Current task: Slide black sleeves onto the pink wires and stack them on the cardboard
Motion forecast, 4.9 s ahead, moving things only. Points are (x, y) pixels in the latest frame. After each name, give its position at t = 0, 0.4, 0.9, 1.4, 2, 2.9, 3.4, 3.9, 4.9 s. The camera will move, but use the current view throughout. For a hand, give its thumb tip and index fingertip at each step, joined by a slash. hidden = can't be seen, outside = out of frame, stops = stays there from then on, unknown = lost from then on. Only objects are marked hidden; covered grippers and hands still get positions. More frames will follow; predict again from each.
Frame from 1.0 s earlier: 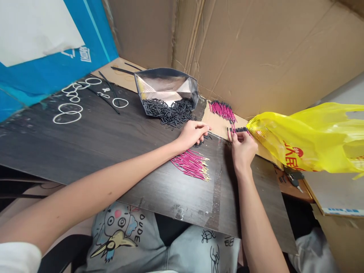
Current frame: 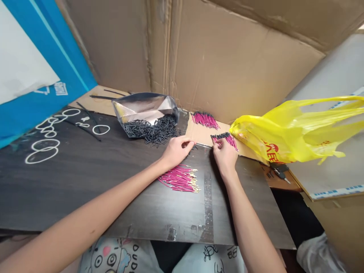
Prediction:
left hand: (194, 143)/(196, 146) (191, 144)/(192, 148) (185, 147)/(186, 149) (183, 149)/(186, 150) (194, 152)/(197, 147) (196, 152)/(198, 152) (195, 146)/(198, 148) (196, 146)/(199, 148) (196, 148)/(200, 151)
right hand: (218, 145)/(217, 143) (216, 143)/(215, 143) (210, 142)/(208, 141) (189, 157)/(190, 154) (197, 173)/(197, 170) (196, 153)/(198, 156) (194, 153)/(195, 150) stops

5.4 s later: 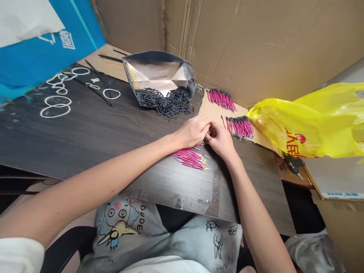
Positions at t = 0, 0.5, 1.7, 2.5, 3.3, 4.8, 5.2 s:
right hand: (205, 134)/(206, 133) (206, 131)/(207, 129) (208, 132)/(207, 131) (210, 129)/(211, 126) (212, 129)/(210, 129) stops

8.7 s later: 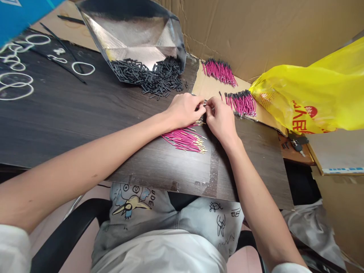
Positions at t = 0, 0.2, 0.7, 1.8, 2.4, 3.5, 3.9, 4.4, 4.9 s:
left hand: (202, 107)/(200, 110) (202, 107)/(201, 110) (202, 105)/(201, 108) (202, 104)/(200, 107) stops
right hand: (208, 108)/(205, 108) (209, 108)/(205, 109) (209, 107)/(205, 107) (209, 105)/(205, 105) (210, 102)/(207, 103) (210, 101)/(207, 103) stops

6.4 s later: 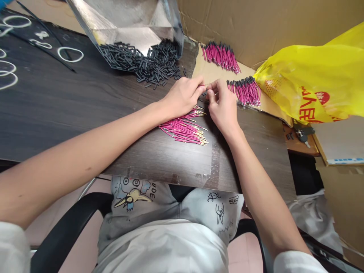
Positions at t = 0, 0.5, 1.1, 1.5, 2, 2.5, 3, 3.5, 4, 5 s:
left hand: (206, 87)/(204, 91) (206, 89)/(204, 93) (205, 95)/(203, 97) (204, 96)/(203, 97) (204, 96)/(203, 97) (205, 96)/(204, 97) (205, 96)/(207, 97) (207, 95)/(208, 97) (206, 96)/(208, 98) (206, 97)/(207, 101)

